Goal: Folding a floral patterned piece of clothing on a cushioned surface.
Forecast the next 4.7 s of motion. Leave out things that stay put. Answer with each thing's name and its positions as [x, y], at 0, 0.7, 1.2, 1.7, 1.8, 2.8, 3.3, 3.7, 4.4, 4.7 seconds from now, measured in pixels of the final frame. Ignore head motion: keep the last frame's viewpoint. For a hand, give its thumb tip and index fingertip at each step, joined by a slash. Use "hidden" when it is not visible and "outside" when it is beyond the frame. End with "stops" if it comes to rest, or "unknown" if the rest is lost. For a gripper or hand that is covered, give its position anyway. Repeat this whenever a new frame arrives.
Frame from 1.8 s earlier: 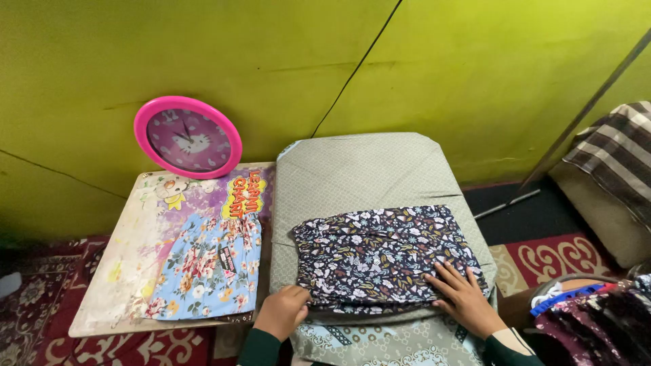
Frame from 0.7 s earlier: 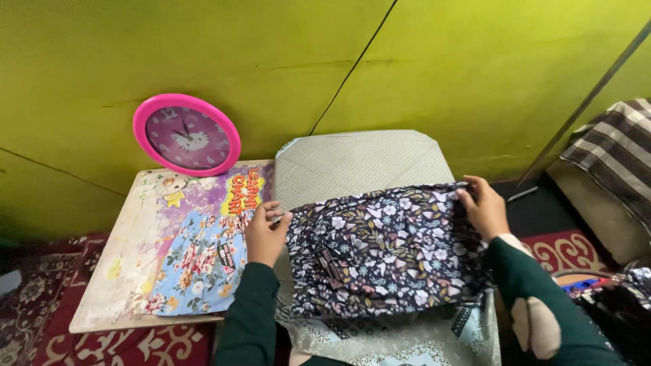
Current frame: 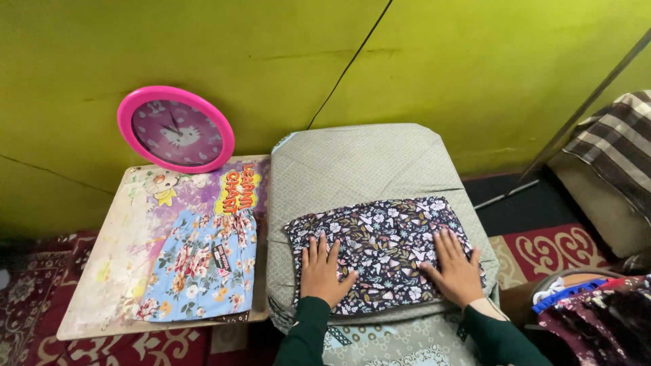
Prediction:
left hand: [356, 271]/[336, 240] [357, 272]/[337, 240] [357, 271]/[329, 234] [353, 269]/[324, 233] [351, 271]/[324, 234] [345, 272]/[311, 239] [353, 268]/[327, 240] [354, 268]/[328, 240] [353, 268]/[327, 237] [342, 271]/[329, 232]
right hand: [419, 264]/[434, 231] [400, 236]/[412, 207] [443, 304]/[436, 273] [453, 288]/[445, 284] [452, 288]/[444, 283] [352, 306]/[345, 306] [404, 255]/[423, 229] [380, 245]/[388, 212] [380, 264]/[389, 233] [336, 261]/[345, 240]

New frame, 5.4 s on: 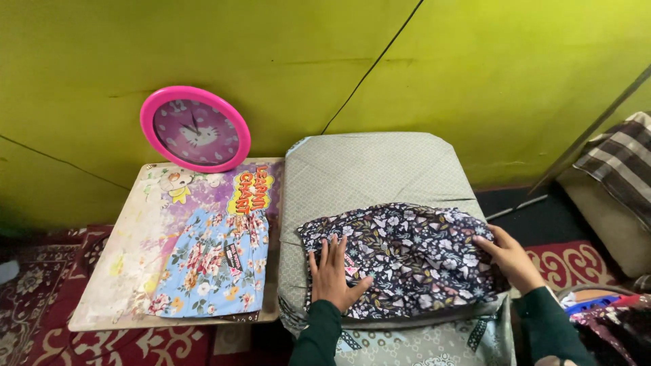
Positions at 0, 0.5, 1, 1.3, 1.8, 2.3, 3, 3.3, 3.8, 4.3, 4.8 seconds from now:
dark floral shorts: [401, 260] [397, 262] [399, 263] [399, 264] [393, 266] [399, 265] [394, 264] [389, 203] [388, 257] stops
left hand: [372, 278]/[344, 237] [374, 287]/[351, 243] [379, 290]/[353, 244] [380, 290]/[353, 244] [372, 274]/[344, 237] [347, 261]/[330, 230] [322, 236]/[327, 226] [300, 199]/[311, 185] [311, 309]/[318, 304] [372, 283]/[346, 241] [374, 288]/[346, 244]
right hand: [476, 238]/[477, 227] [372, 291]/[379, 252] [382, 274]/[392, 232] [409, 233]/[422, 208] [437, 219]/[439, 219] [456, 277]/[458, 270] [451, 216]/[437, 208] [477, 186]/[482, 174] [486, 284]/[474, 282] [364, 283]/[374, 244] [424, 261]/[449, 235]

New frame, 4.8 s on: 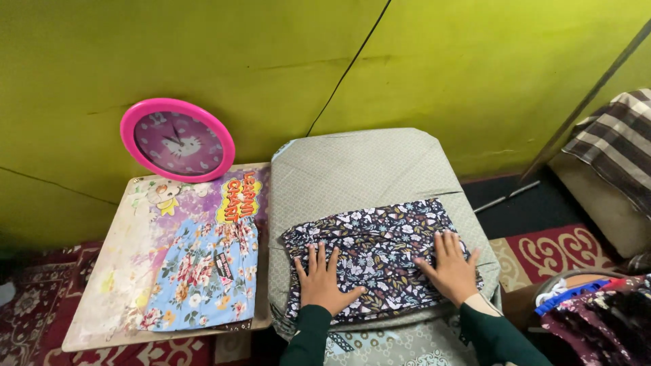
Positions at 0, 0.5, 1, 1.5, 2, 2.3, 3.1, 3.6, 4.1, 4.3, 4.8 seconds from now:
left hand: [364, 289]/[335, 247] [363, 290]/[333, 248] [327, 272]/[312, 244] [322, 274]/[307, 244] [326, 275]/[312, 247] [326, 274]/[309, 246] [350, 278]/[326, 245] [349, 278]/[327, 248] [347, 275]/[327, 245] [320, 265]/[301, 245] [326, 269]/[300, 246]
right hand: [413, 259]/[438, 230] [397, 237]/[413, 210] [436, 306]/[433, 285] [452, 290]/[451, 284] [455, 290]/[451, 292] [446, 269]/[446, 267] [409, 256]/[429, 228] [377, 237]/[396, 210] [380, 288]/[398, 254] [325, 331]/[323, 268] [409, 254]/[402, 247]

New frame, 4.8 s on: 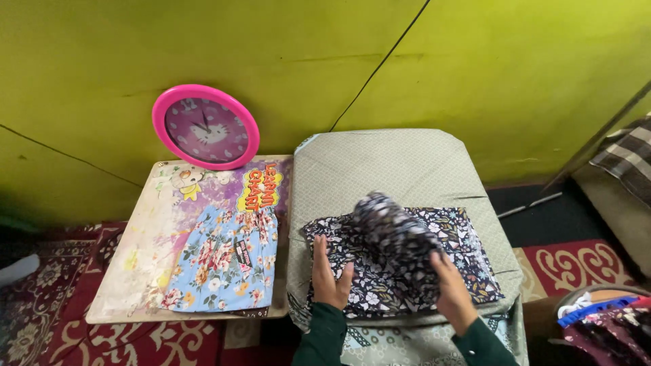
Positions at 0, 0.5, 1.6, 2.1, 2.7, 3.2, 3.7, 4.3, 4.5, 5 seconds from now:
left hand: [348, 263]/[323, 238] [382, 277]/[351, 239] [382, 280]/[352, 240] [370, 267]/[355, 241] [366, 273]/[369, 265] [390, 267]/[388, 262] [387, 271]/[391, 267] [387, 271]/[390, 269] [377, 255]/[372, 260] [334, 221]/[323, 213]
right hand: [433, 254]/[424, 246] [407, 263]/[418, 234] [401, 233]/[407, 206] [422, 223]/[420, 207] [426, 226]/[423, 212] stops

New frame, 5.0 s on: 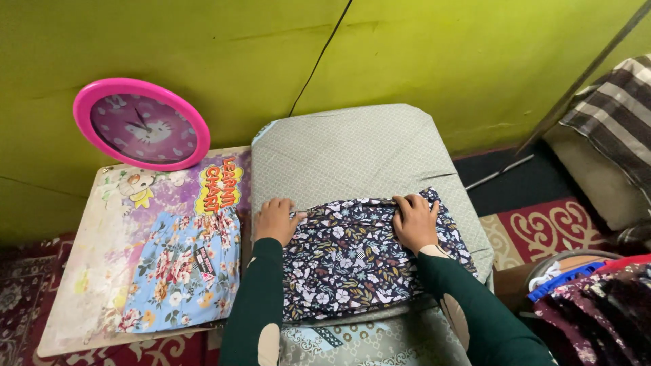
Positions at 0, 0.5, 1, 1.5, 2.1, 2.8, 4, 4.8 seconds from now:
dark floral shorts: [368, 258] [364, 252] [365, 217] [370, 261] stops
left hand: [303, 216]/[291, 208] [299, 216]/[292, 206] [283, 269]/[292, 255] [296, 306]/[294, 302] [353, 275]/[328, 240] [353, 275]/[328, 240] [332, 258]/[314, 236] [346, 267]/[325, 235]
right hand: [397, 213]/[394, 199] [424, 201]/[422, 191] [463, 241]/[454, 235] [451, 274]/[449, 258] [390, 256]/[405, 222] [377, 228]/[387, 204] [455, 289]/[452, 288] [372, 267]/[374, 243]

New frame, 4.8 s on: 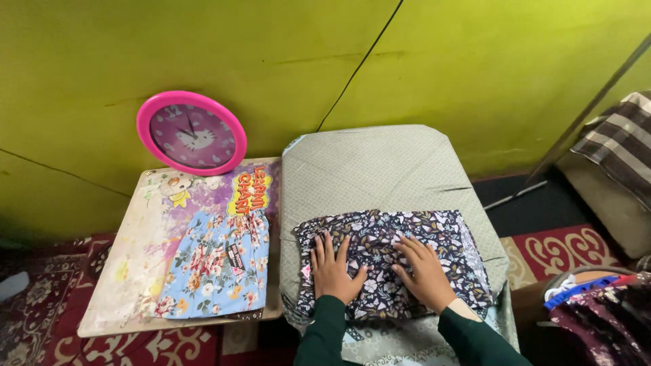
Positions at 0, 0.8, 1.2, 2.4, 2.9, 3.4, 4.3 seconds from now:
left hand: [366, 267]/[347, 236] [363, 267]/[346, 241] [364, 268]/[346, 241] [343, 256]/[324, 236] [373, 269]/[341, 235] stops
right hand: [392, 267]/[394, 244] [405, 235]/[417, 207] [396, 290]/[402, 246] [453, 252]/[440, 248] [399, 255]/[409, 230] [431, 272]/[443, 239] [382, 231]/[385, 207]

